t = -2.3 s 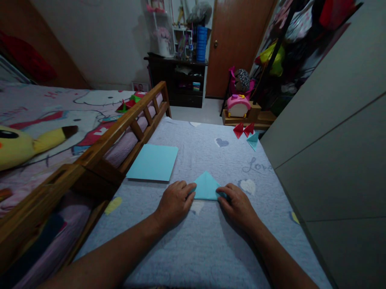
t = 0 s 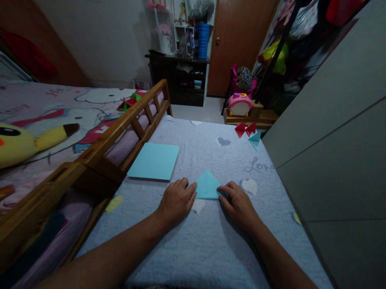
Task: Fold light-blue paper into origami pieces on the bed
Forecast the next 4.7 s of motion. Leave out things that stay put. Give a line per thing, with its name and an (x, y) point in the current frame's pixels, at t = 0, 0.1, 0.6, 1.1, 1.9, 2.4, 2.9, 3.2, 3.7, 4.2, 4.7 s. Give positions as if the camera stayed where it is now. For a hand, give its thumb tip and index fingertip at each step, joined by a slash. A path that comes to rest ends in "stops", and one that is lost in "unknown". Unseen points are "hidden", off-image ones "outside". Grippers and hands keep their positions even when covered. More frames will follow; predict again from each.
left hand: (194, 193)/(196, 187) (194, 193)/(196, 187) (195, 193)/(197, 188) (202, 199)/(208, 193) (204, 204)/(210, 191) (205, 204)/(210, 191) (203, 205)/(210, 194) (204, 206)/(210, 194) (204, 205)/(210, 193) (206, 214)/(210, 196) (206, 215)/(210, 197)
right hand: (221, 196)/(216, 192) (221, 196)/(216, 192) (221, 196)/(216, 192) (221, 196)/(216, 192) (221, 196)/(217, 192) (222, 196)/(217, 192) (222, 197)/(217, 194) (222, 197)/(217, 193) (222, 196)/(217, 192) (226, 196)/(222, 193) (214, 208)/(207, 199)

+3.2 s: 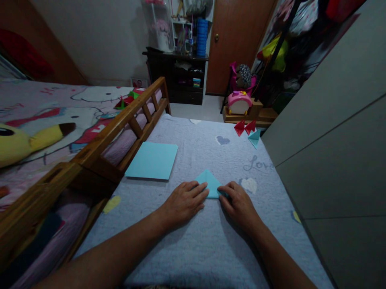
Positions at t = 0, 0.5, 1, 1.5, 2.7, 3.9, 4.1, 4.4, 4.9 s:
left hand: (203, 205)/(209, 193) (203, 205)/(209, 192) (205, 213)/(210, 195) (205, 215)/(209, 196) (174, 204)/(177, 197) (177, 205)/(183, 201) (175, 204)/(182, 200) (174, 205)/(182, 200) (185, 207)/(191, 200)
right hand: (222, 196)/(217, 192) (222, 195)/(217, 191) (225, 195)/(221, 192) (213, 207)/(206, 198) (197, 215)/(195, 197) (222, 217)/(218, 200) (231, 216)/(226, 201) (238, 215)/(233, 203) (224, 215)/(219, 204)

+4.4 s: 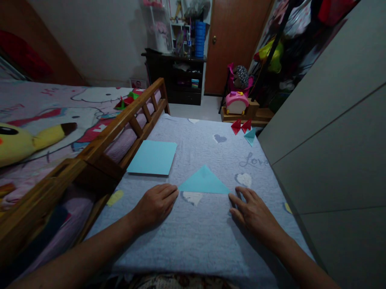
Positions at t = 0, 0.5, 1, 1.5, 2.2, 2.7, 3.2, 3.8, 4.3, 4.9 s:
light-blue origami paper sheet: (204, 181) (204, 181) (204, 179) (204, 181) (203, 180) (204, 180) (202, 170) (208, 175) (208, 173) (210, 176)
left hand: (174, 198)/(181, 194) (184, 200)/(190, 194) (184, 200)/(187, 195) (175, 199)/(177, 196) (187, 191)/(189, 173) (186, 186)/(194, 169) (193, 188)/(195, 192) (195, 194)/(204, 181) (197, 188)/(202, 184) (194, 178)/(195, 180)
right hand: (234, 208)/(229, 197) (220, 207)/(216, 197) (194, 215)/(193, 194) (225, 211)/(221, 196) (219, 197)/(214, 179) (220, 188)/(215, 171) (219, 185)/(209, 177) (227, 181)/(224, 181) (228, 186)/(218, 183) (226, 180)/(227, 186)

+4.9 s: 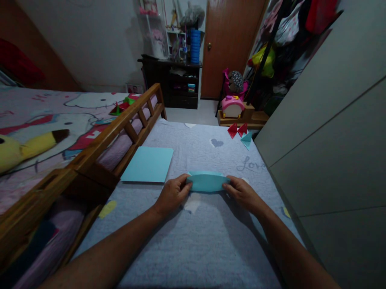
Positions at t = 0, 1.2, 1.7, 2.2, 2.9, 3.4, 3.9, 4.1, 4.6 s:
right hand: (223, 186)/(225, 191) (222, 186)/(221, 185) (222, 185)/(221, 181) (222, 186)/(221, 184) (221, 189)/(229, 167) (220, 188)/(225, 170) (224, 188)/(221, 189) stops

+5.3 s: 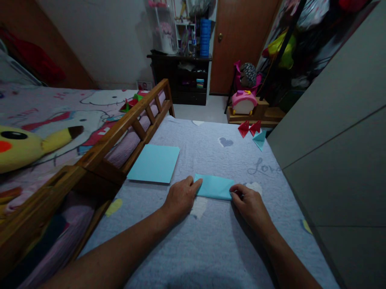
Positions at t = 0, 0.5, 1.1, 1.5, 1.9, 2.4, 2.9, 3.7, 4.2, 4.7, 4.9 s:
left hand: (194, 189)/(201, 182) (193, 188)/(201, 182) (195, 189)/(201, 182) (193, 188)/(200, 180) (193, 187)/(199, 178) (192, 187)/(199, 178) (192, 187)/(199, 178) (192, 187)/(198, 178) (194, 186)/(201, 179) (203, 194)/(213, 191) (202, 195)/(213, 191)
right hand: (233, 193)/(228, 194) (233, 194)/(229, 194) (233, 194)/(229, 194) (233, 194)/(229, 195) (233, 194)/(229, 195) (233, 194)/(230, 194) (233, 194)/(227, 194) (234, 194)/(227, 188) (234, 194)/(226, 186) (233, 195)/(226, 188) (233, 195)/(226, 190)

